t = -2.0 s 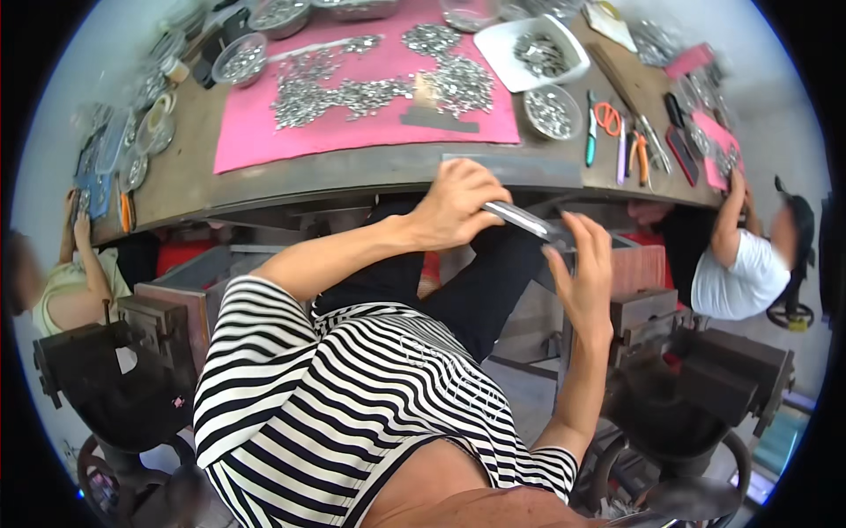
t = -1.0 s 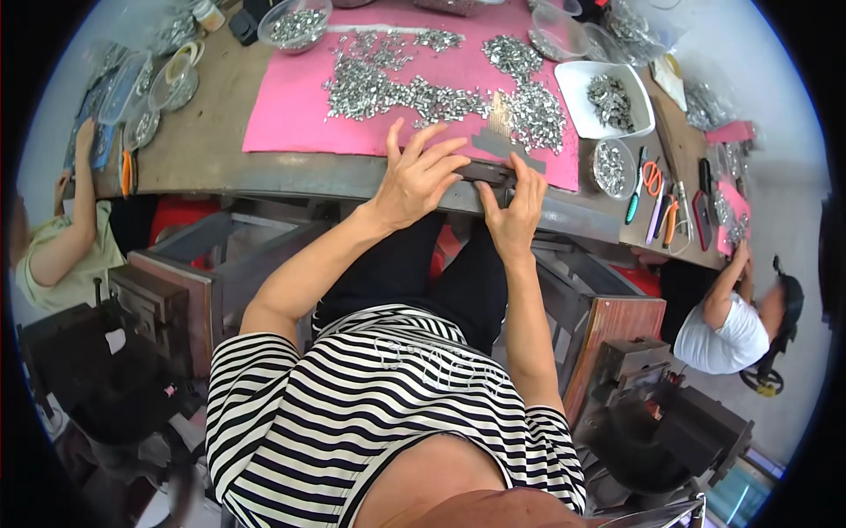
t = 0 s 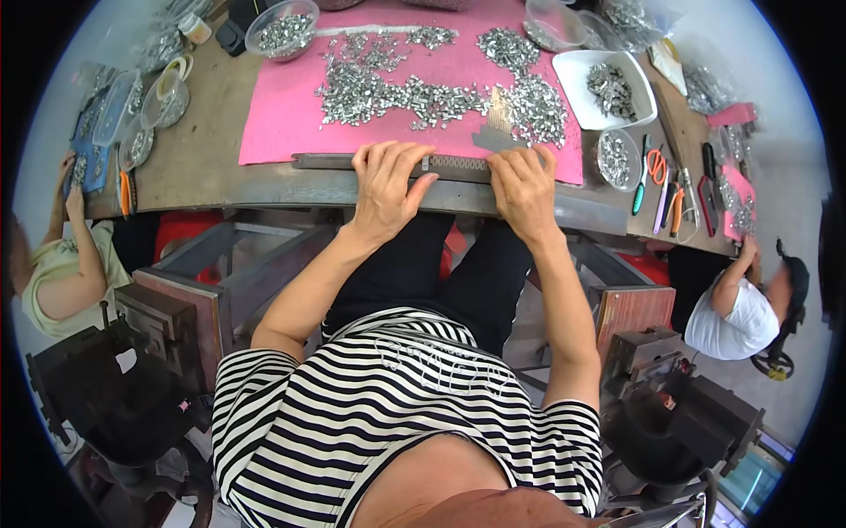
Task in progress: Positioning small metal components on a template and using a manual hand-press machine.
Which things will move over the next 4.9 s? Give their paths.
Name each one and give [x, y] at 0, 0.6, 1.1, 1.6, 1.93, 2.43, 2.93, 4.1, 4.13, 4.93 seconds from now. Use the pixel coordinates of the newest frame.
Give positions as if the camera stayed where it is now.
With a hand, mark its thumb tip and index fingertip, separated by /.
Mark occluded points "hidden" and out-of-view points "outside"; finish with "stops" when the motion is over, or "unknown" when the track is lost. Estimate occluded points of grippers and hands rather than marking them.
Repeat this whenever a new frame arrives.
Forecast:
long dark metal template with sliding cover: [434, 165] [391, 164] stops
left hand: [432, 176]/[429, 150] [501, 135]/[506, 131] [498, 137]/[502, 132] [498, 134]/[498, 130] [476, 138]/[479, 134] [468, 167]/[468, 160] [489, 229]/[503, 226] [452, 283]/[454, 284] [454, 283]/[456, 284] [504, 200]/[500, 198]
right hand: [493, 166]/[491, 156] [538, 153]/[538, 147] [527, 149]/[534, 150] [517, 163]/[521, 158] [486, 170]/[489, 164] [495, 177]/[497, 168] [532, 276]/[539, 267] [508, 324]/[510, 325] [515, 320]/[516, 319] [538, 246]/[540, 242]

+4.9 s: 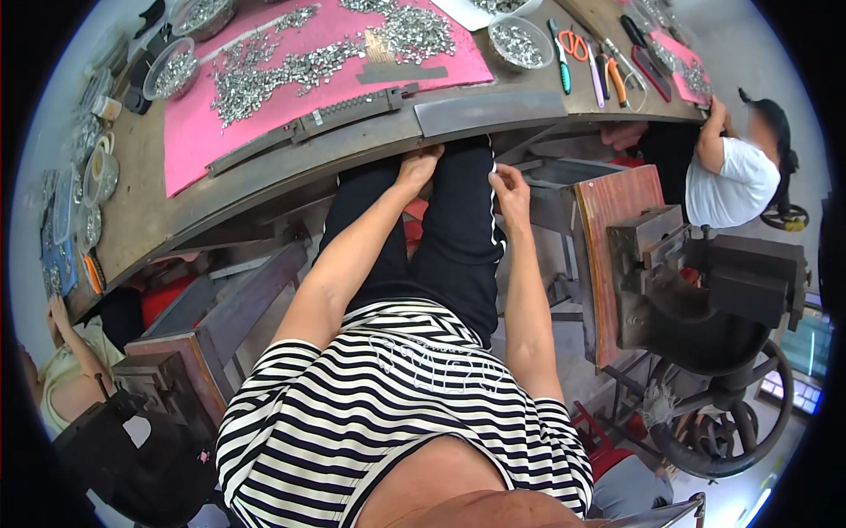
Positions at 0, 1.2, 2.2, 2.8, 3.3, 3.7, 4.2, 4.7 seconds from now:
left hand: [440, 142]/[438, 143] [378, 130]/[377, 121] [333, 172]/[329, 162] [373, 138]/[361, 126] [353, 164]/[345, 157] [362, 220]/[365, 208] [391, 255]/[385, 258] [347, 143]/[348, 129]
right hand: [491, 173]/[493, 169] [450, 153]/[449, 152] [409, 183]/[410, 165] [445, 158]/[444, 155] [424, 222]/[424, 216] [413, 248]/[415, 240] [400, 250]/[398, 244] [415, 114]/[413, 104]

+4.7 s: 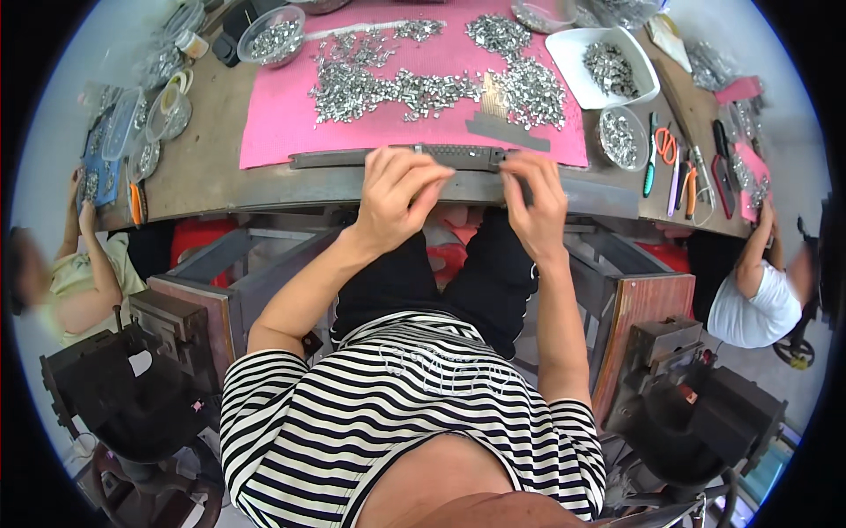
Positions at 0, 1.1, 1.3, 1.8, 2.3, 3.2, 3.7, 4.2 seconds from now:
left hand: [439, 185]/[445, 174] [454, 167]/[471, 151] [459, 172]/[477, 159] [455, 176]/[471, 161] [447, 166]/[465, 154] [441, 154]/[454, 141] [350, 113]/[351, 103] [353, 123]/[350, 118]
right hand: [509, 178]/[511, 169] [486, 77]/[483, 72] [464, 53]/[461, 47] [528, 105]/[526, 100] [526, 133]/[524, 125] [476, 157]/[476, 151] [623, 138]/[625, 130] [624, 133]/[625, 127]

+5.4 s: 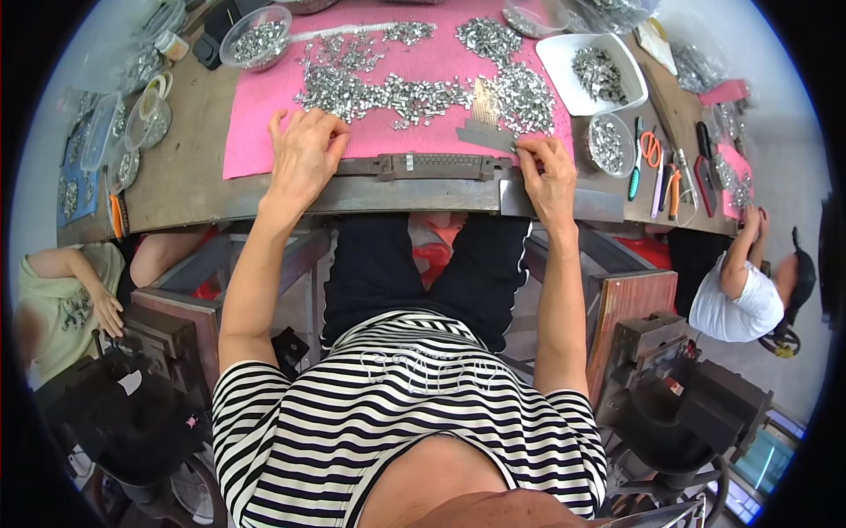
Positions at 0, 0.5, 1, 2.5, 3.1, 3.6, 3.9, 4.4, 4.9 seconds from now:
left hand: [342, 136]/[340, 132] [410, 159]/[408, 154] [414, 165]/[415, 154] [366, 121]/[367, 116] [379, 122]/[376, 116] [376, 127]/[372, 123] [376, 127]/[374, 123] [426, 164]/[424, 156] [366, 127]/[364, 121]
right hand: [522, 153]/[521, 146] [523, 155]/[525, 149] [486, 168]/[487, 160] [420, 130]/[415, 123] [402, 115]/[395, 109] [400, 115]/[394, 110] [411, 116]/[413, 112] [445, 161]/[448, 154] [438, 145]/[435, 139]

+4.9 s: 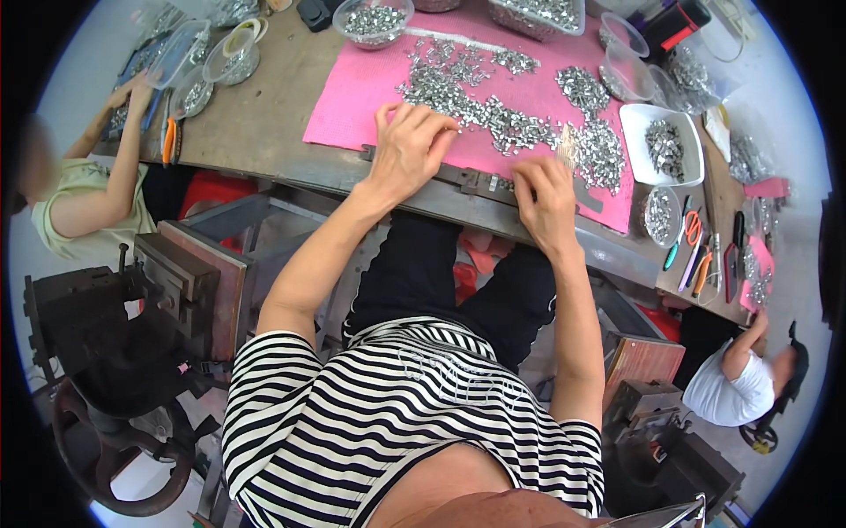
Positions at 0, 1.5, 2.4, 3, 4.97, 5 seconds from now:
left hand: [455, 137]/[454, 131] [451, 133]/[453, 128] [456, 139]/[456, 134] [458, 141]/[457, 137] [476, 170]/[468, 137] [475, 169]/[468, 140]
right hand: [514, 174]/[515, 168] [535, 190]/[538, 186] [500, 148]/[497, 139] [492, 140]/[491, 137] [532, 204]/[529, 189] [532, 202]/[530, 188]

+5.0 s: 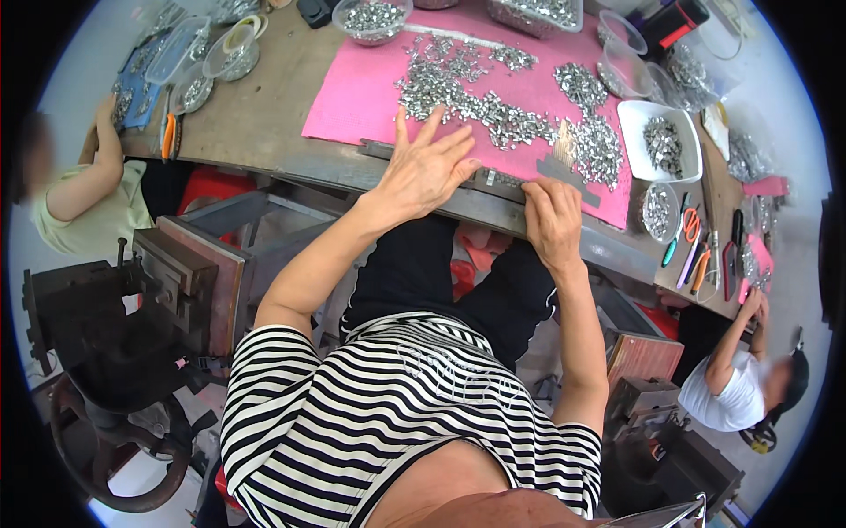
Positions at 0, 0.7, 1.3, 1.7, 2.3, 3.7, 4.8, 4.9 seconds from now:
left hand: [473, 163]/[467, 135] [452, 136]/[452, 133] [452, 134]/[448, 134] [502, 171]/[501, 168] [515, 186]/[519, 182] [495, 143]/[506, 129] [477, 134]/[483, 130] [476, 134]/[481, 130]
right hand: [530, 197]/[528, 182] [471, 135]/[470, 131] [536, 190]/[537, 185] [531, 193]/[532, 185] [561, 195]/[562, 185] [530, 172]/[532, 160] [544, 166]/[546, 154] [539, 164]/[544, 154]

